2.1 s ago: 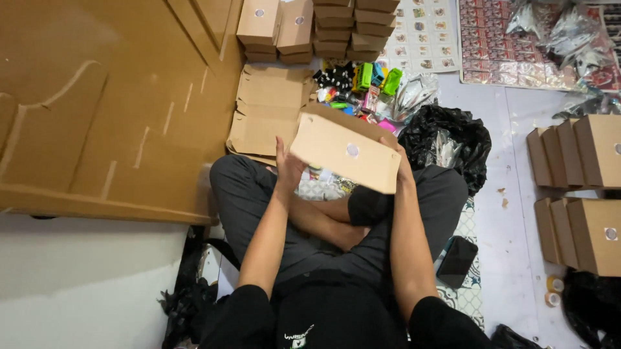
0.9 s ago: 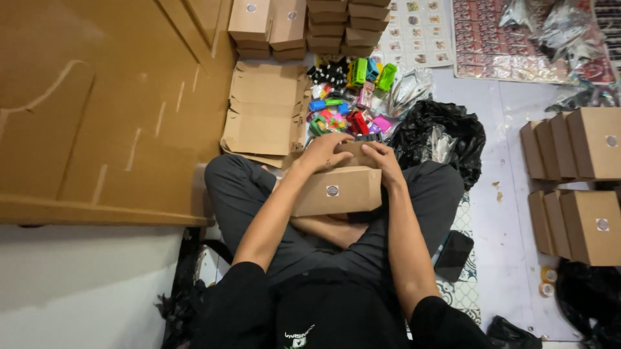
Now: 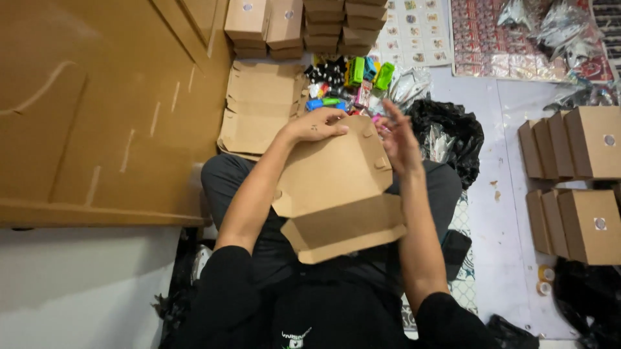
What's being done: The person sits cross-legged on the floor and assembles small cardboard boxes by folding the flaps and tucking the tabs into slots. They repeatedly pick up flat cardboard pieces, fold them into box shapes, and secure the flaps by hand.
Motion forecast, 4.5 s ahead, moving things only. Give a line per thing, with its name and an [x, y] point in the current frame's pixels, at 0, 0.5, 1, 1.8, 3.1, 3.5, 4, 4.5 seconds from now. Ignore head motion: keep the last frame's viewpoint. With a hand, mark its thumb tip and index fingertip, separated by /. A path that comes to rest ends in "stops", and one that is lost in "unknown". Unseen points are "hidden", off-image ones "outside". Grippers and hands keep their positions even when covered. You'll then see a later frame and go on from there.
brown cardboard box: [337, 189] [339, 188] [343, 188] [344, 187] [339, 173] [331, 174] stops
left hand: [348, 131]/[348, 123] [343, 126]/[348, 115] [360, 124]/[368, 118] [364, 125]/[362, 126] [317, 123]/[309, 114] [297, 120]/[303, 122] [309, 126]/[302, 125] [304, 124]/[307, 123]
right hand: [408, 114]/[385, 99] [366, 129]/[361, 128] [362, 126]/[364, 126] [361, 134]/[362, 130] [382, 128]/[379, 127] [375, 128]/[373, 129] [370, 128]/[368, 128] [360, 133]/[357, 135]

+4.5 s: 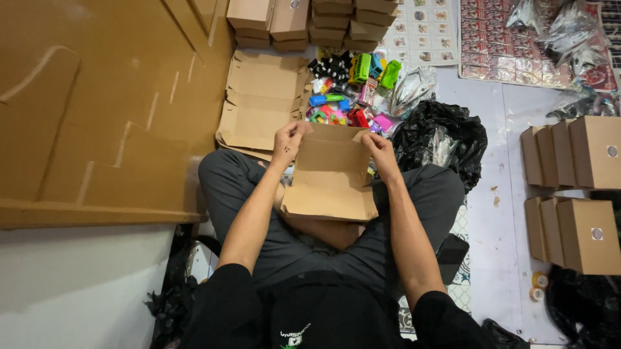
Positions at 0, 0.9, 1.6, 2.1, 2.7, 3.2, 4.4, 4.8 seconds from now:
brown cardboard box: [331, 176] [333, 156] [328, 175] [330, 170] [330, 163] [333, 153] [332, 130] [335, 127]
left hand: [306, 125]/[308, 124] [297, 120]/[304, 125] [306, 127]/[310, 138] [315, 123]/[308, 132] [309, 129]/[307, 127] [313, 129]/[313, 126] [301, 123]/[301, 120] [303, 122]/[305, 121]
right hand: [362, 137]/[359, 139] [363, 140]/[364, 137] [350, 147]/[351, 150] [363, 133]/[356, 142] [356, 136]/[355, 145] [361, 133]/[361, 139] [358, 138]/[360, 128] [364, 132]/[361, 132]

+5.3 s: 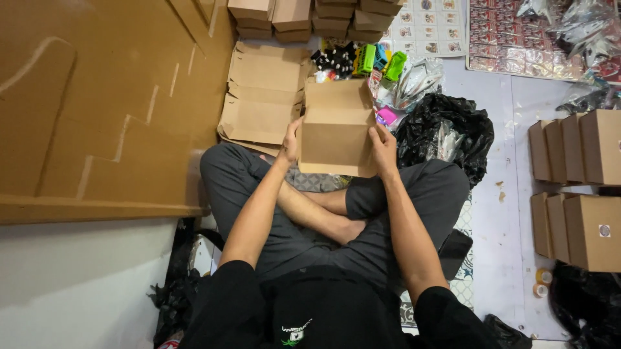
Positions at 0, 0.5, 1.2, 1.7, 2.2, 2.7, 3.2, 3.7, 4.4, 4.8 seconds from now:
brown cardboard box: [337, 124] [332, 117] [325, 118] [336, 122] [334, 122] [345, 112] [348, 112] [339, 113] [328, 117] [351, 128]
left hand: [293, 117]/[303, 113] [296, 120]/[294, 110] [293, 118]/[293, 112] [313, 114]/[302, 108] [304, 124]/[299, 120] [303, 133]/[311, 110] [323, 135]/[328, 121] [315, 126]/[306, 111] [293, 110]/[287, 96] [301, 120]/[305, 96]
right hand: [370, 129]/[369, 121] [367, 128]/[360, 116] [359, 133]/[355, 120] [365, 130]/[367, 130] [358, 133]/[360, 126] [365, 132]/[377, 117] [375, 126]/[377, 130] [365, 133]/[379, 124] [355, 158]/[360, 131] [392, 118]/[399, 101]

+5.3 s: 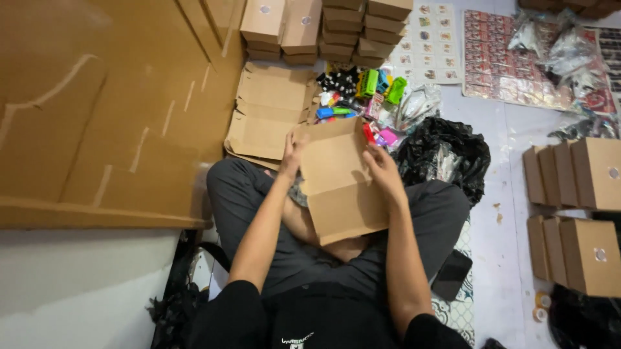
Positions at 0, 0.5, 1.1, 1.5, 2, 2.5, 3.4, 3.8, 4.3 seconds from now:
left hand: [306, 133]/[297, 125] [317, 127]/[318, 109] [391, 141]/[382, 125] [374, 129]/[376, 129] [377, 152]/[375, 147] [381, 153]/[377, 149] [375, 153]/[372, 149] stops
right hand: [362, 154]/[367, 145] [389, 137]/[389, 128] [374, 156]/[377, 142] [377, 154]/[378, 149] [381, 153]/[381, 151] stops

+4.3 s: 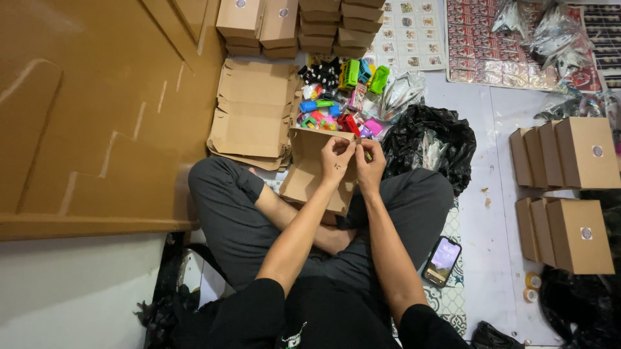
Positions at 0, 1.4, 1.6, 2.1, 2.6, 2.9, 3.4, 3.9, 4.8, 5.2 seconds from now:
brown cardboard box: [316, 172] [311, 156] [312, 154] [311, 153] [306, 154] [309, 153] [315, 156] [381, 174] stops
left hand: [356, 144]/[349, 142] [353, 142]/[353, 140] [352, 142]/[352, 140] [352, 143]/[355, 140] [353, 144]/[350, 138] [354, 142]/[348, 133] [358, 143]/[352, 146] [427, 181]/[418, 179] [429, 194]/[423, 191] [426, 195]/[420, 193]
right hand: [359, 145]/[360, 144] [360, 144]/[362, 144] [359, 143]/[362, 144] [357, 144]/[361, 142] [355, 144]/[355, 144] [354, 145]/[357, 141] [375, 145]/[373, 141] [425, 200]/[430, 196] [438, 260]/[460, 258] [422, 268]/[456, 281]

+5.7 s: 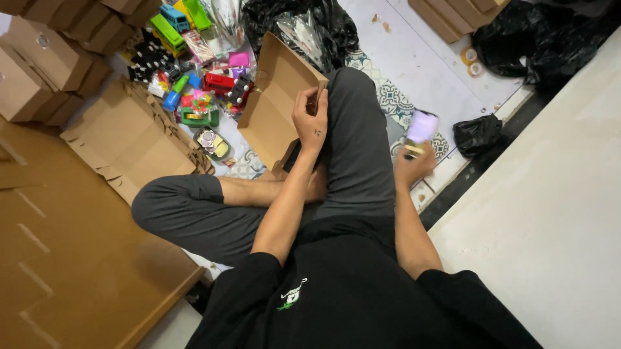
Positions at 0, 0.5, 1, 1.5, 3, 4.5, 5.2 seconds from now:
brown cardboard box: [277, 102] [269, 100] [224, 80] [209, 99] [202, 109] [218, 98] [230, 98]
black smartphone: [419, 135] [439, 159] stops
left hand: [325, 90]/[321, 91] [302, 82]/[301, 85] [274, 69]/[270, 58] [196, 118]/[191, 102] [155, 123]/[124, 109] [195, 115]/[178, 95] [191, 115]/[182, 102]
right hand: [403, 147]/[426, 139] [410, 112]/[419, 103] [272, 80]/[271, 54] [258, 68]/[251, 48] [237, 66]/[227, 50] [181, 109]/[173, 91] [193, 96]/[175, 78]

